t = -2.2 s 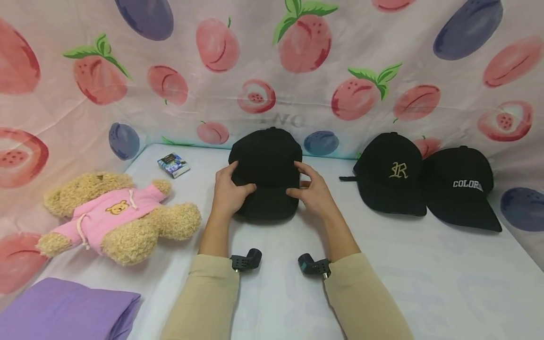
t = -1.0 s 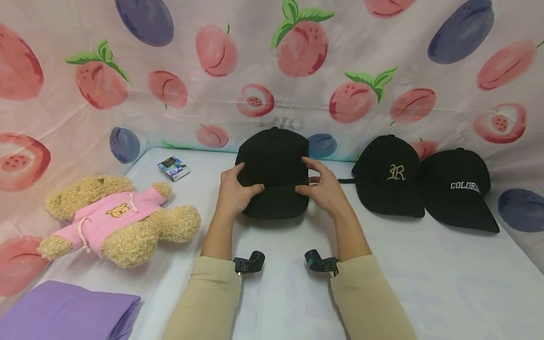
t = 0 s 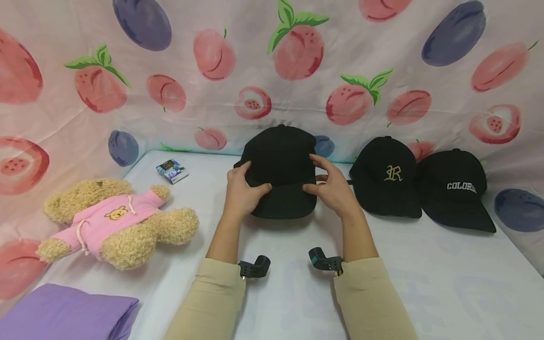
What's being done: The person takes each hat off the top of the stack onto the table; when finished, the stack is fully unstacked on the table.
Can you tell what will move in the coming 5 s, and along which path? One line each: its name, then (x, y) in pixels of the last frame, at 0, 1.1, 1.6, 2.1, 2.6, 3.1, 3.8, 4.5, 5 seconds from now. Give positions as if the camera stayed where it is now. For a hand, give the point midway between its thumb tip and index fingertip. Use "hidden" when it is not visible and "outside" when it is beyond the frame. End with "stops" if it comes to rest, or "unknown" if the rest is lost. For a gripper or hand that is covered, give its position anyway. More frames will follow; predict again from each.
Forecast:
plain black cap: (280, 171) (293, 175) (300, 177) (305, 180) (306, 182) (310, 182) (319, 179) (327, 179) (330, 175)
left hand: (261, 172) (274, 175) (280, 179) (284, 183) (286, 183) (288, 181) (297, 177) (305, 177) (308, 172)
right hand: (308, 170) (320, 172) (325, 175) (329, 178) unknown

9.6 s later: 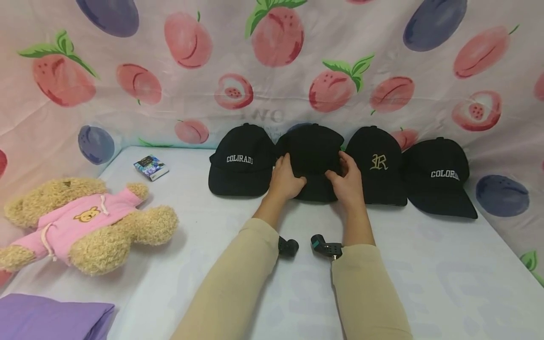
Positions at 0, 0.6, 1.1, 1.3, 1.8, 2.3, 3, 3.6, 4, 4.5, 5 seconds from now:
left hand: (297, 164) (294, 165) (293, 161) (289, 160) (277, 158) (262, 158) (242, 160) (225, 169) (226, 174) (228, 177) (224, 173)
right hand: (335, 161) (336, 154) (324, 152) (320, 152) (308, 153) (291, 157) (271, 164) (264, 171) (263, 174) stops

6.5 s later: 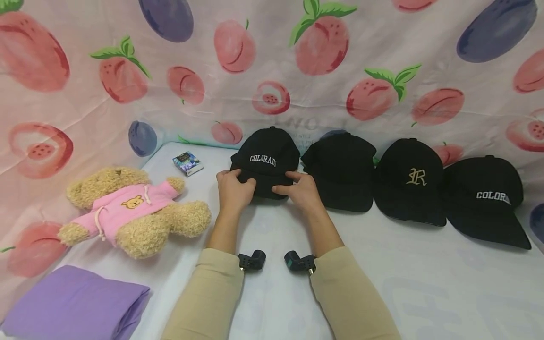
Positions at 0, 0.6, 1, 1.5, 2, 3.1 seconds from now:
black cap with white COLORADO lettering: (265, 162) (265, 155) (268, 158) (273, 159) (277, 161) (280, 160)
left hand: (247, 175) (247, 171) (250, 172) (258, 175) (262, 176) (264, 176)
right hand: (281, 179) (282, 173) (285, 175) (292, 176) (295, 177) (300, 174)

